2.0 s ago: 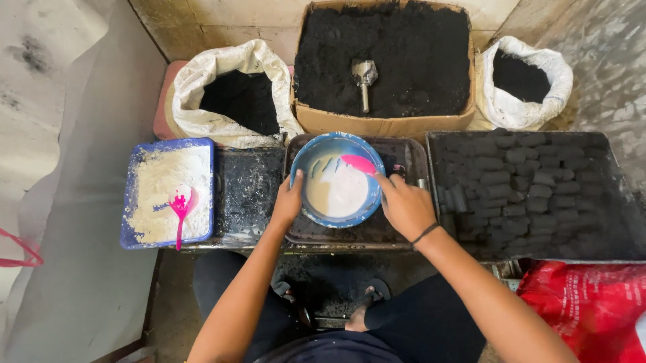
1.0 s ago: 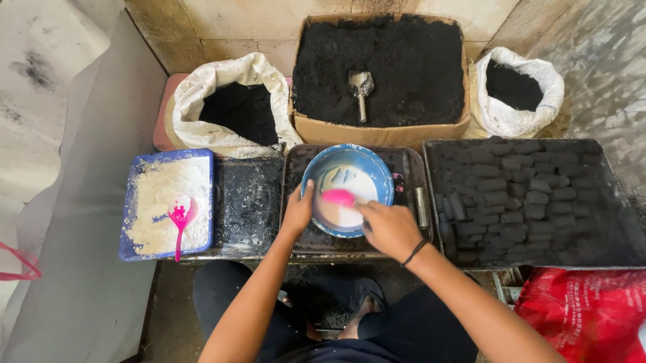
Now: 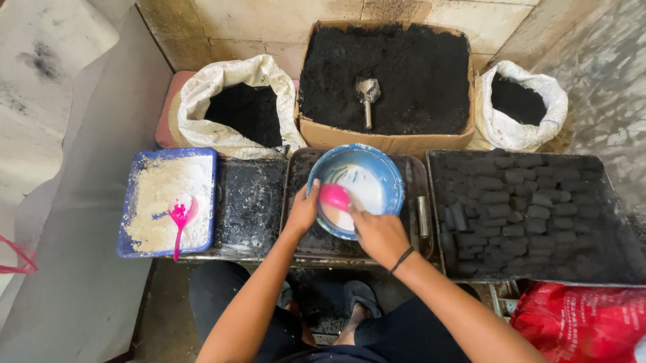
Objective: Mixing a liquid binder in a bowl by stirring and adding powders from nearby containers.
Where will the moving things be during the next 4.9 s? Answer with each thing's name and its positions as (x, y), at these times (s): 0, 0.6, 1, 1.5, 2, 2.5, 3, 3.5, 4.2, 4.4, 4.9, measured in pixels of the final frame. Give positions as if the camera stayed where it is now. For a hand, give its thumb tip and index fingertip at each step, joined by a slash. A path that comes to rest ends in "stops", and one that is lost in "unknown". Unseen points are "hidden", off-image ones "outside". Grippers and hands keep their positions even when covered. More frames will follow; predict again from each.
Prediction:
blue mixing bowl: (355, 192) (348, 189) (349, 192) (351, 193) (348, 191) (342, 195) (337, 192) (339, 195) (343, 194) (341, 194) (339, 198)
pink plastic spoon: (343, 202) (361, 205) (381, 183) (375, 212) (361, 206) (365, 177) (354, 213) (368, 190) (356, 222) (354, 213) (360, 182)
left hand: (325, 177)/(325, 177) (317, 176)/(315, 175) (321, 176)/(320, 176) (325, 175)/(321, 171) (318, 179)/(312, 176) (311, 185)/(310, 189) (308, 183)/(307, 184) (313, 183)/(308, 180) (314, 190)/(306, 180) (313, 187)/(305, 186) (309, 192)/(306, 199)
right hand: (357, 231)/(350, 216) (372, 236)/(370, 221) (397, 204)/(397, 196) (388, 214)/(388, 213) (372, 212)/(375, 217) (382, 200)/(382, 190) (372, 232)/(362, 221) (389, 208)/(383, 199) (368, 226)/(365, 225) (370, 219)/(368, 217) (377, 206)/(374, 195)

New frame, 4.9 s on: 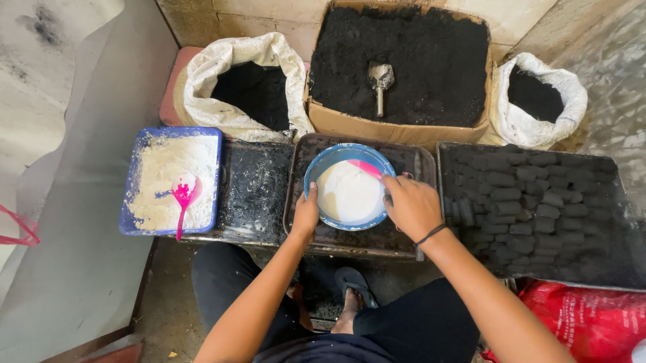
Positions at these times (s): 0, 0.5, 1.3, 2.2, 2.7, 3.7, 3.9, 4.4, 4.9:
blue mixing bowl: (349, 187) (351, 187) (346, 193) (345, 199) (347, 200) (349, 205) stops
pink plastic spoon: (371, 171) (378, 185) (371, 209) (352, 226) (356, 224) (337, 212) (342, 199) (343, 219) (353, 228)
left hand: (319, 179)/(315, 186) (322, 193)/(315, 193) (319, 181)/(315, 183) (319, 181)/(315, 189) (315, 177)/(318, 186) (325, 175)/(324, 186) (324, 176)/(324, 185) stops
right hand: (388, 197)/(384, 185) (388, 212)/(389, 202) (393, 226)/(388, 219) (373, 239)/(369, 231) (376, 235)/(371, 227) (352, 230)/(350, 219) (355, 219)/(352, 209) (362, 236)/(356, 224) (374, 243)/(366, 232)

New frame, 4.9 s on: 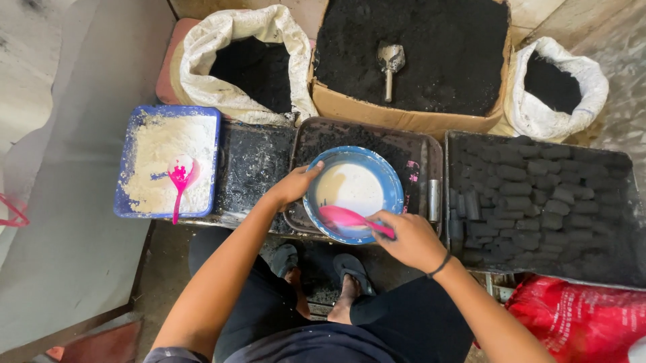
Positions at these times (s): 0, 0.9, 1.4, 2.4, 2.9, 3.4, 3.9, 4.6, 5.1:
pink plastic spoon: (355, 220) (365, 226) (368, 228) (383, 196) (360, 208) (383, 231) (349, 200) (362, 223) (374, 181)
right hand: (377, 236)/(369, 224) (388, 242)/(380, 230) (393, 239)/(383, 228) (408, 217)/(395, 204) (385, 225)/(375, 214) (411, 239)/(396, 232) (371, 219)/(368, 213) (386, 225)/(381, 222) (389, 198)/(386, 190)

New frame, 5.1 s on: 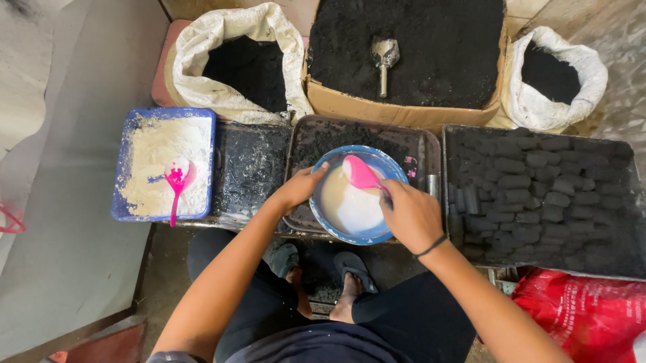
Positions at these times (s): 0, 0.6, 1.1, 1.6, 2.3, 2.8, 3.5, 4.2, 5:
blue mixing bowl: (358, 195) (356, 193) (350, 190) (352, 189) (350, 186) (348, 178) (351, 171) stops
pink plastic spoon: (367, 178) (343, 209) (375, 223) (348, 178) (352, 178) (346, 201) (344, 196) (342, 193) (356, 181)
left hand: (333, 162)/(329, 168) (325, 163)/(323, 168) (325, 159)/(324, 165) (328, 159)/(328, 164) (325, 160)/(323, 162) (321, 158)/(319, 155) (319, 155)/(317, 153) (320, 158)/(318, 155) (316, 154)/(312, 153)
right hand: (383, 195)/(381, 187) (367, 234)/(358, 221) (400, 239)/(390, 228) (365, 205)/(361, 195) (369, 206)/(364, 193) (368, 224)/(359, 212) (366, 216)/(354, 205) (365, 211)/(351, 201) (370, 210)/(366, 194)

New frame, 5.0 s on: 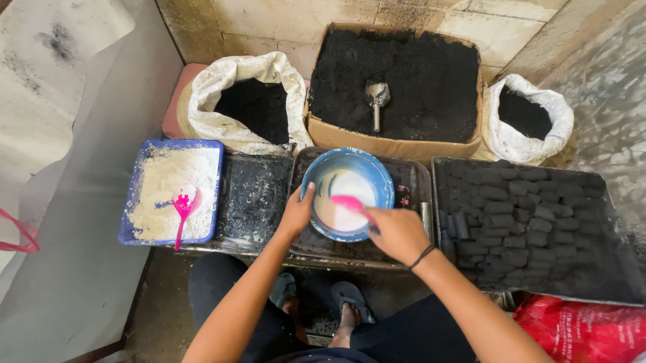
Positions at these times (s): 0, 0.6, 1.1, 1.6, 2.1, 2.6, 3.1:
pink plastic spoon: (355, 206) (362, 196) (368, 202) (367, 199) (378, 202) (362, 218) (363, 193)
right hand: (368, 232)/(364, 218) (372, 226)/(370, 209) (376, 229)/(375, 213) (375, 225)/(376, 212) (395, 208)/(393, 207) (374, 218)/(373, 222) (380, 202)/(382, 204)

